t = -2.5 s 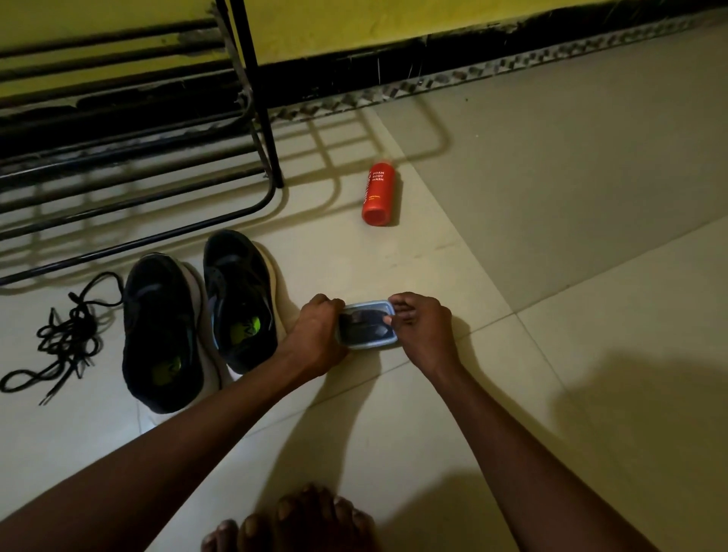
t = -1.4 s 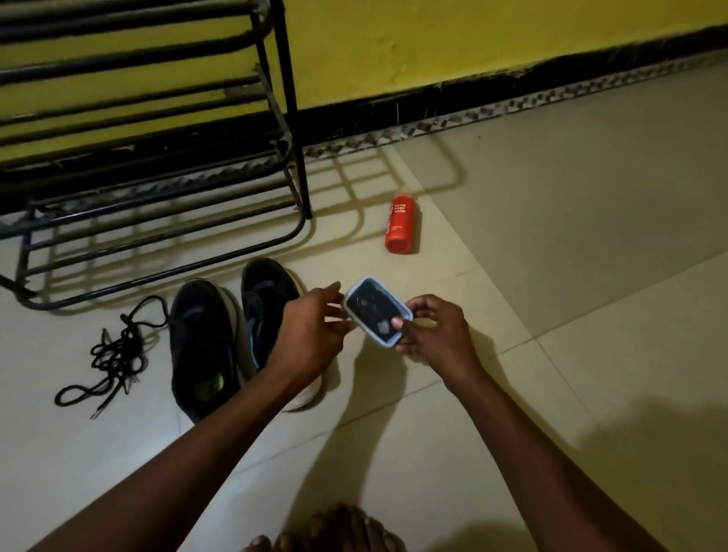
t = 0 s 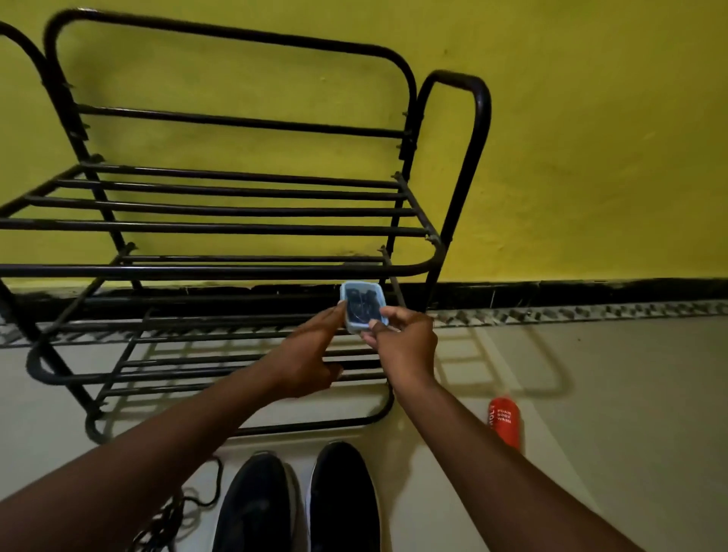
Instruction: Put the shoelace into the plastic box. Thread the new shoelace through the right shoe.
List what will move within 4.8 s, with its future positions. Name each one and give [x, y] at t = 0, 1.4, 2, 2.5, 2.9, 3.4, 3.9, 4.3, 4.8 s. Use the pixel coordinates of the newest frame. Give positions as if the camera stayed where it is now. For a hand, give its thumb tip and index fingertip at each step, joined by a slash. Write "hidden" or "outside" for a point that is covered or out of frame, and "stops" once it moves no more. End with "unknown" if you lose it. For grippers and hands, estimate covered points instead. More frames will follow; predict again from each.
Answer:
black shoelace: [173, 501] [173, 501] [179, 487] [183, 484] [194, 464] [167, 437] [231, 336] [214, 446] [189, 467]
left hand: [348, 367]/[352, 294] [255, 477]/[252, 447] outside/[164, 525] [175, 517]/[168, 518] [174, 490]/[167, 487] [118, 423]/[129, 411] [67, 462]/[72, 475] [91, 466]/[102, 459] [132, 464]/[147, 445]
right hand: [368, 323]/[380, 311] [271, 452]/[264, 444] [223, 513]/[217, 501] [225, 512]/[222, 493] [250, 520]/[246, 498] [143, 458]/[140, 394] [239, 333]/[237, 324] [193, 412]/[187, 377] [173, 512]/[168, 456]

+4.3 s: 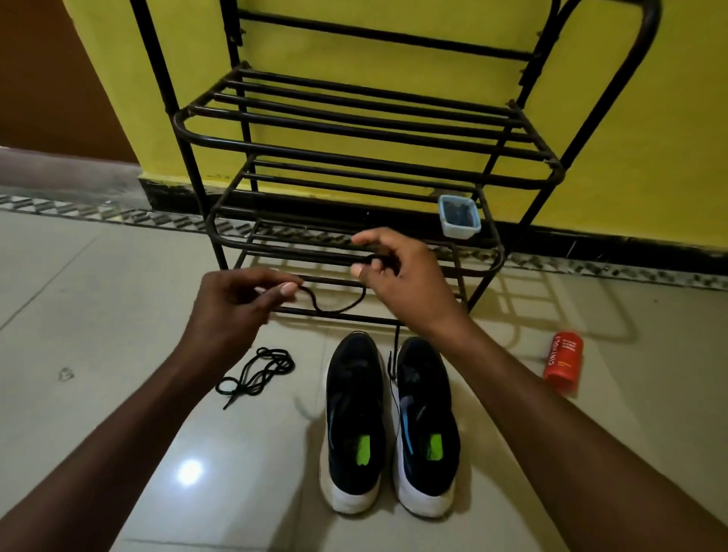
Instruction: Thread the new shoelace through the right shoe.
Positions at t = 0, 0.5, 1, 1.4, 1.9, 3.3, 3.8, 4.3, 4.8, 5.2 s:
black shoelace: [353, 303] [345, 312] [352, 325] [336, 323] [335, 350] [319, 441] [313, 451] [300, 399] stops
left hand: [294, 287]/[300, 284] [335, 282]/[341, 274] [296, 409]/[299, 407] [318, 358]/[330, 360] [322, 374]/[319, 395] [352, 370]/[350, 368] [353, 366]/[355, 371] [362, 374]/[361, 373] [365, 371]/[369, 371] [362, 368]/[365, 367]
right hand: [357, 266]/[351, 242] [344, 328]/[337, 294] [360, 305]/[353, 306] [365, 296]/[361, 281] [375, 307]/[368, 303] [362, 402]/[369, 370] [380, 387]/[377, 385] [386, 387]/[374, 376] stops

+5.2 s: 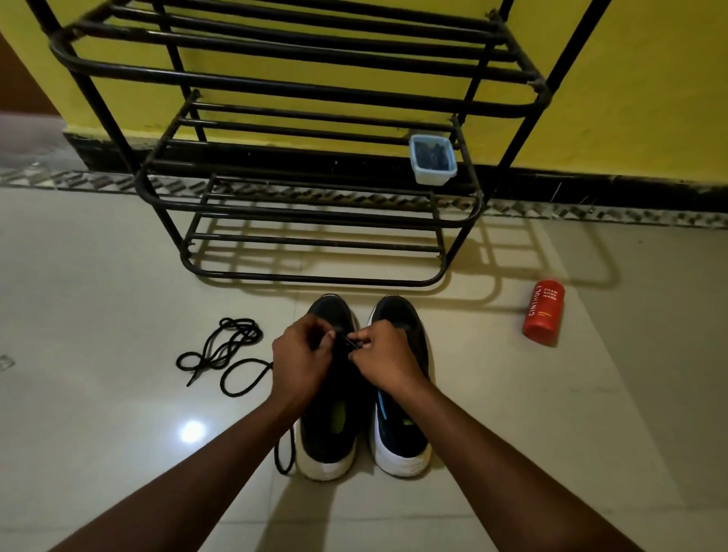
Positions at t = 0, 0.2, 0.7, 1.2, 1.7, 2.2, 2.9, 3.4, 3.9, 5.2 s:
black shoelace: [264, 371] [266, 370] [264, 371] [265, 371] [266, 369] [265, 370] [263, 372] [353, 337] [361, 316] [369, 333]
right hand: [355, 351]/[347, 335] [354, 351]/[346, 334] [356, 353]/[349, 332] [356, 352]/[348, 333] [355, 353]/[347, 335] [352, 352]/[348, 331] [335, 335]/[347, 326] [373, 300]/[377, 309] [389, 278]/[377, 282] [429, 242]/[422, 273]

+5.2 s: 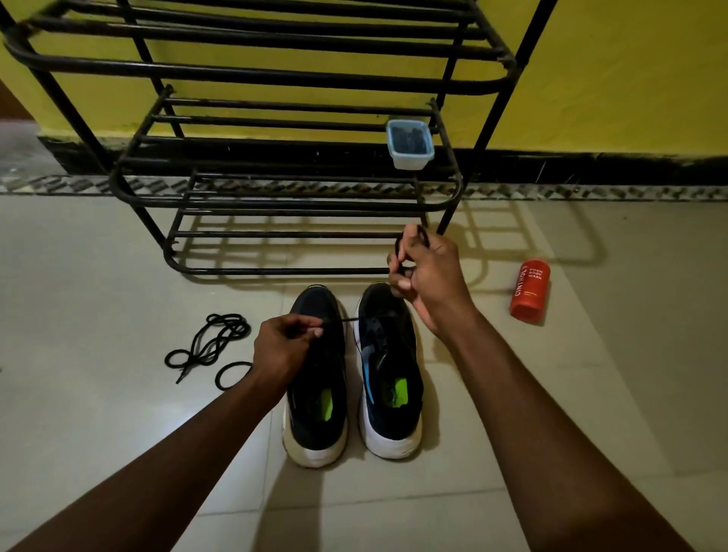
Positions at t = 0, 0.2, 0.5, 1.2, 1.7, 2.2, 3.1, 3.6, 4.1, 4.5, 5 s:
black shoelace: [353, 320] [351, 321] [358, 309] [279, 365] [290, 298] [337, 275] [333, 292] [415, 324] [417, 326] [413, 324] [413, 321]
left hand: [321, 329]/[321, 323] [321, 330]/[320, 322] [319, 330]/[321, 323] [315, 299]/[313, 293] [295, 283]/[298, 266] [276, 300]/[279, 299] [306, 310]/[306, 295] [304, 348]/[303, 343] [287, 338]/[286, 345] stops
right hand: [406, 226]/[400, 257] [388, 326]/[394, 307] [434, 273]/[445, 287] [355, 314]/[344, 283] [318, 321]/[309, 282] [395, 259]/[389, 262] [345, 293]/[343, 303] [330, 327]/[319, 311] [319, 328]/[314, 332] [321, 332]/[311, 334] [311, 327]/[310, 332]

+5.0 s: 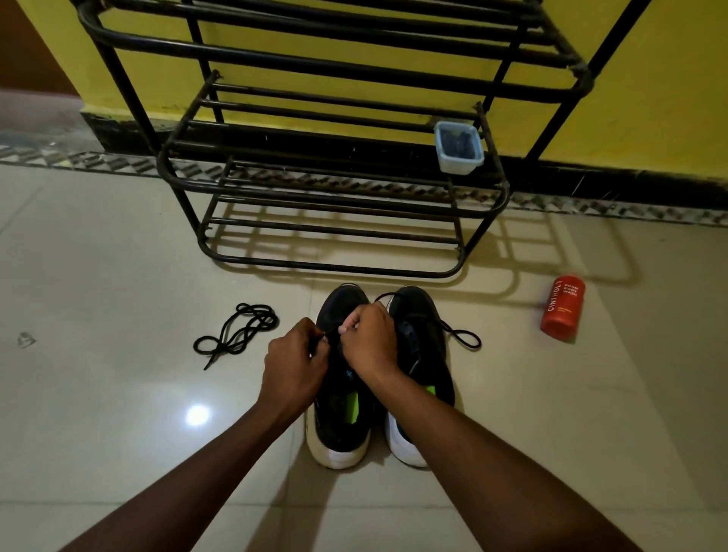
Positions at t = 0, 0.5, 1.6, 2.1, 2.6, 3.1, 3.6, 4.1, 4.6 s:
black shoelace: [448, 329] [448, 329] [449, 331] [449, 330] [449, 330] [449, 330] [447, 330] [384, 315] [377, 320]
left hand: [322, 335]/[322, 338] [324, 338]/[334, 325] [325, 341]/[332, 326] [321, 338]/[333, 321] [317, 341]/[330, 325] [315, 343]/[335, 325] [334, 316]/[328, 326] [313, 297]/[321, 312] [311, 296]/[305, 303]
right hand: [343, 326]/[343, 330] [342, 334]/[339, 335] [342, 339]/[345, 324] [346, 340]/[348, 322] [343, 337]/[344, 325] [341, 339]/[348, 318] [346, 334]/[343, 325] [341, 367]/[354, 339] [355, 370]/[361, 328]

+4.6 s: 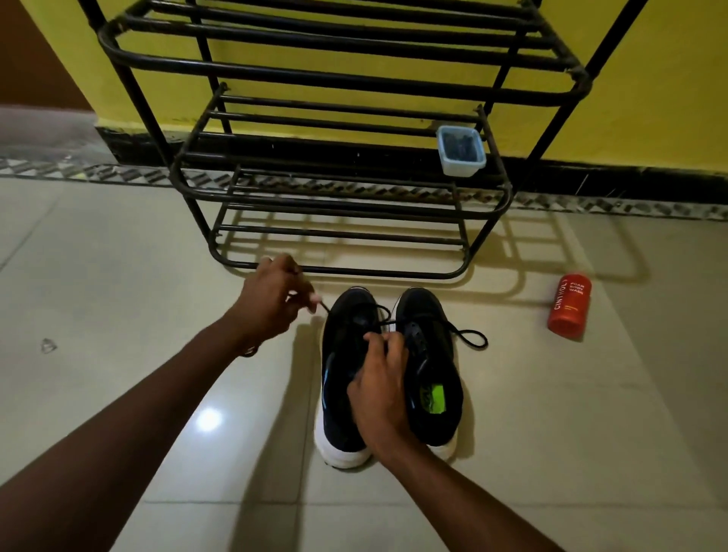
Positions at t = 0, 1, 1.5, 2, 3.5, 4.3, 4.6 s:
black shoelace: [384, 321] [337, 283] [361, 270] [416, 282] [360, 198] [420, 255] [399, 345]
left hand: [319, 298]/[314, 306] [342, 245]/[347, 246] [373, 225]/[382, 229] [376, 173]/[392, 159] outside [378, 52]/[392, 80] [348, 235]/[357, 236]
right hand: [364, 371]/[369, 329] [376, 329]/[383, 307] [396, 296]/[403, 304] [456, 249]/[425, 223] outside/[414, 36] [426, 112]/[417, 163] [417, 228]/[417, 219]

